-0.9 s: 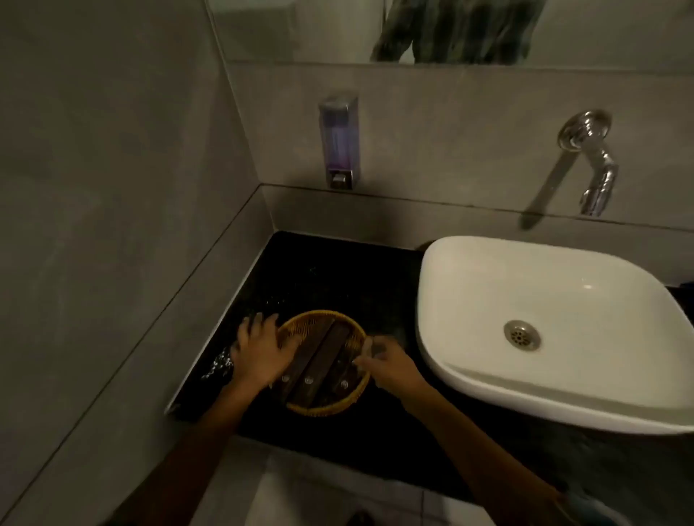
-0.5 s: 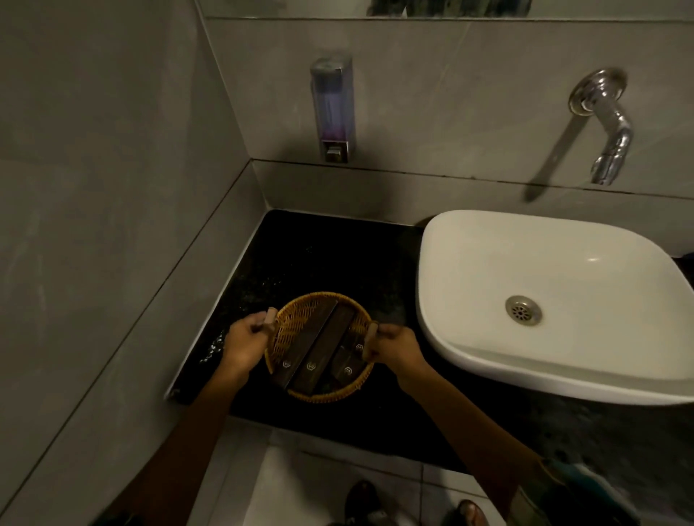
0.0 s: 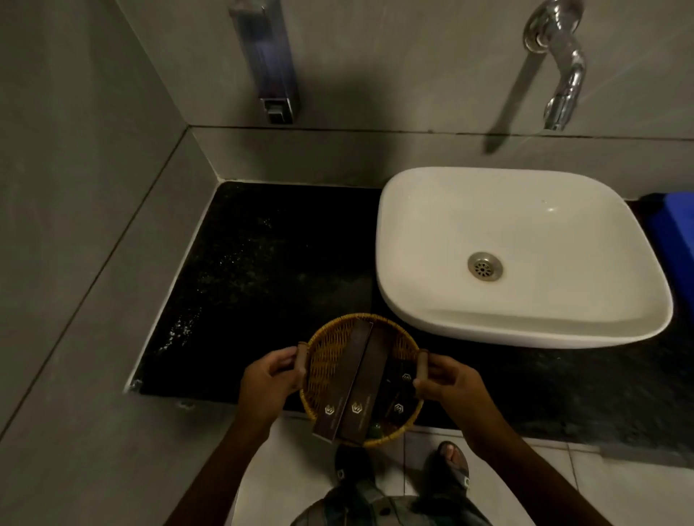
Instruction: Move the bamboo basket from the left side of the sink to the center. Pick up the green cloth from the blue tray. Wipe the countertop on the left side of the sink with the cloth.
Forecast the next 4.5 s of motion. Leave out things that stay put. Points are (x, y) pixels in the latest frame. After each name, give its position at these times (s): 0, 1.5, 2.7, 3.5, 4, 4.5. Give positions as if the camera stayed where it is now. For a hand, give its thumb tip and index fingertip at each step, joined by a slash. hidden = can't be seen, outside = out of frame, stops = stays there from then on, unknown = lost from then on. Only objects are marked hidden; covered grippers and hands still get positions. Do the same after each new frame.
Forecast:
round bamboo basket with toiletries: (361, 380) (365, 362) stops
folded green cloth: hidden outside (245, 305) (191, 339) (188, 275) (189, 298)
left hand: (301, 375)/(299, 351) outside (237, 305)/(221, 278) (214, 353)/(202, 323) (212, 285)/(202, 263) (214, 307)/(195, 287)
right hand: (420, 387)/(417, 360) outside (289, 269)/(302, 265) (296, 270)/(313, 243) (295, 268)/(316, 239) (319, 259)/(340, 239)

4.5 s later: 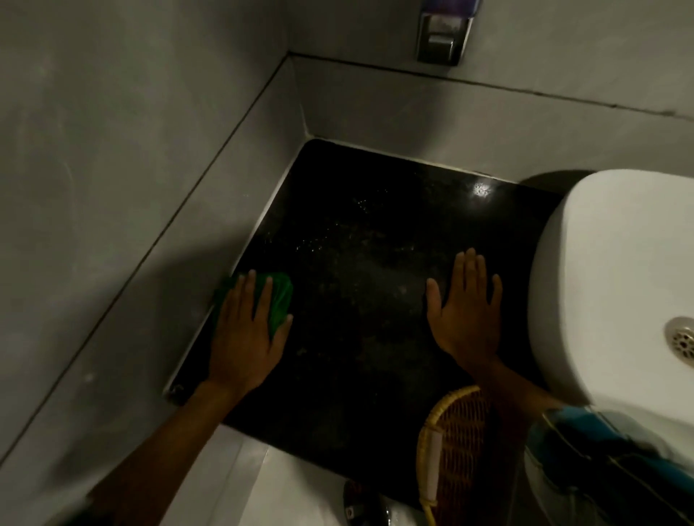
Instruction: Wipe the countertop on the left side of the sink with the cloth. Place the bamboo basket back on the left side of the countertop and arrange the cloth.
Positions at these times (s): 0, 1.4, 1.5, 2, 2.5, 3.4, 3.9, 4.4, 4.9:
round bamboo basket with toiletries: (483, 461) (483, 461) (483, 461) (483, 461) (483, 461) (507, 493) (457, 463) (329, 348) (327, 365)
folded green cloth: (258, 300) (337, 212) (308, 183) (413, 194) (411, 267) (417, 266) (417, 266) (417, 266) (413, 261)
left hand: (286, 317)/(265, 282) (340, 237)/(346, 207) (326, 195)/(323, 173) (437, 214)/(443, 190) (399, 285)/(385, 238) (444, 469)/(422, 430) (383, 423)/(369, 371) (261, 303)/(253, 293) (388, 258)/(374, 240)
right hand: (434, 281)/(464, 257) (434, 281)/(463, 259) (435, 280)/(464, 257) (443, 284)/(468, 255) (417, 287)/(436, 280) outside (535, 500)/(550, 447) (383, 356)/(394, 333) (415, 266)/(428, 275)

